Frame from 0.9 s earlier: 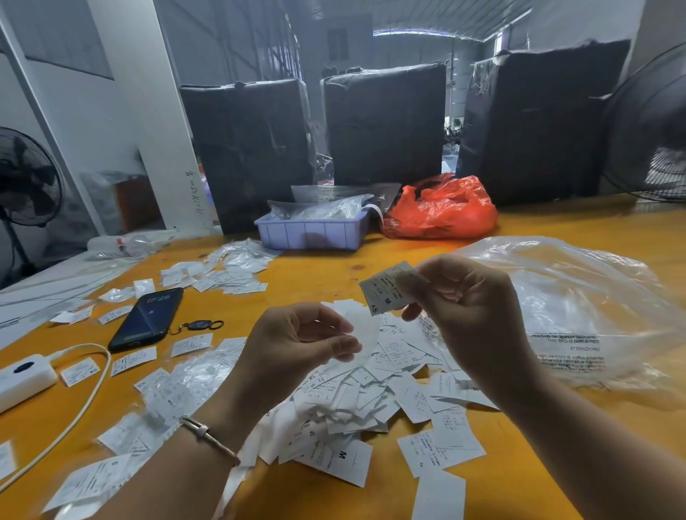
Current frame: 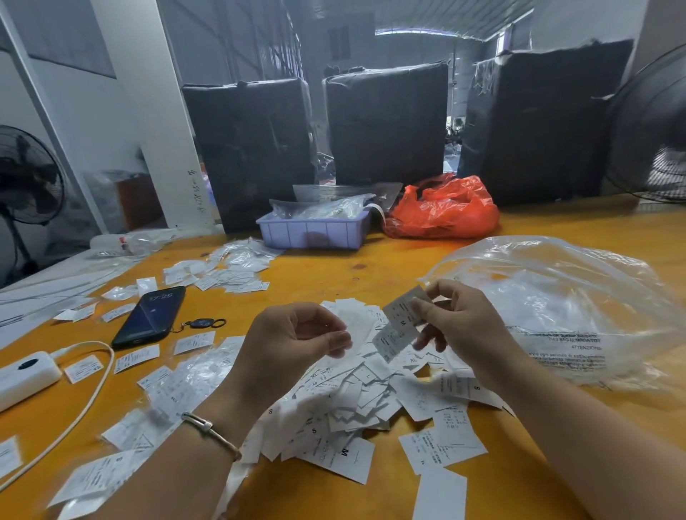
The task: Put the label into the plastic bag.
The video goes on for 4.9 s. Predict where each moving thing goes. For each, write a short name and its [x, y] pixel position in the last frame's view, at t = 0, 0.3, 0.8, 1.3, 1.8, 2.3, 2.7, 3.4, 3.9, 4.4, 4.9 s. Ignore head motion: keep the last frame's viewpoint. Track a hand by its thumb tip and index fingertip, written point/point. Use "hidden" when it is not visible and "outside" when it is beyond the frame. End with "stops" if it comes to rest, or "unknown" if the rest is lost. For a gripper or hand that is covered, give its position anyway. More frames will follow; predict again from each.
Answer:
white printed label: [402, 319] [410, 285] [385, 298] [379, 318] [379, 323] [388, 330] [389, 326] [386, 319] [419, 263] [397, 295] [390, 308]
small clear plastic bag: [356, 326] [357, 325] [362, 327] [360, 333] [359, 340] [361, 333] [359, 324] [363, 332] [367, 328] [367, 330] [368, 335]
left hand: [349, 338]/[344, 331] [350, 339]/[345, 332] [357, 344]/[352, 331] [358, 346]/[353, 334] [360, 347]/[356, 343] [350, 336]/[352, 339] [352, 323]/[354, 319] [356, 322]/[354, 325] [357, 336]/[356, 327] stops
right hand: [411, 299]/[413, 307] [416, 279]/[409, 286] [390, 302]/[385, 302] [384, 316]/[386, 327] [386, 319]/[393, 330] [395, 332]/[408, 342] [391, 328]/[397, 333] [375, 328]/[375, 335] [409, 276]/[427, 210] [380, 301]/[389, 306] [381, 313]/[387, 317]

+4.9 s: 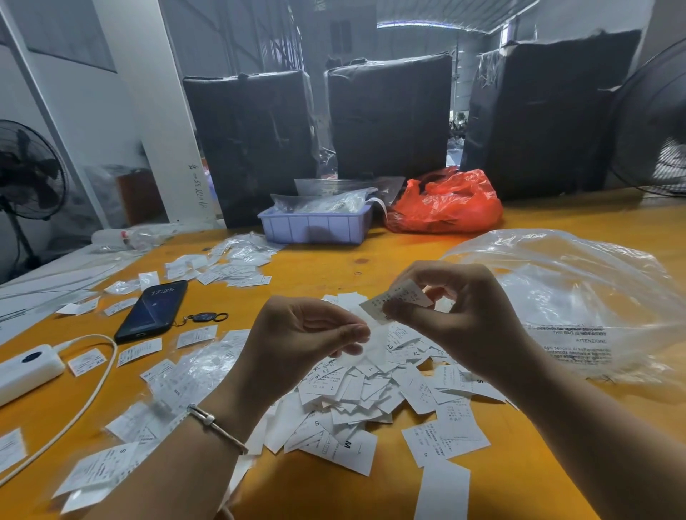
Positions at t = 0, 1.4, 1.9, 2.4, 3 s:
white printed label: [393, 301] [353, 343] [354, 353] [265, 322] [273, 391]
small clear plastic bag: [371, 328] [355, 337] [355, 346] [268, 322] [274, 386]
left hand: [364, 333]/[362, 325] [363, 323]/[364, 322] [364, 329]/[365, 325] [271, 290]/[274, 292] [261, 348]/[266, 333]
right hand: [385, 305]/[391, 310] [374, 325]/[372, 314] [373, 334]/[379, 333] [389, 327]/[388, 326] [386, 341]/[384, 345]

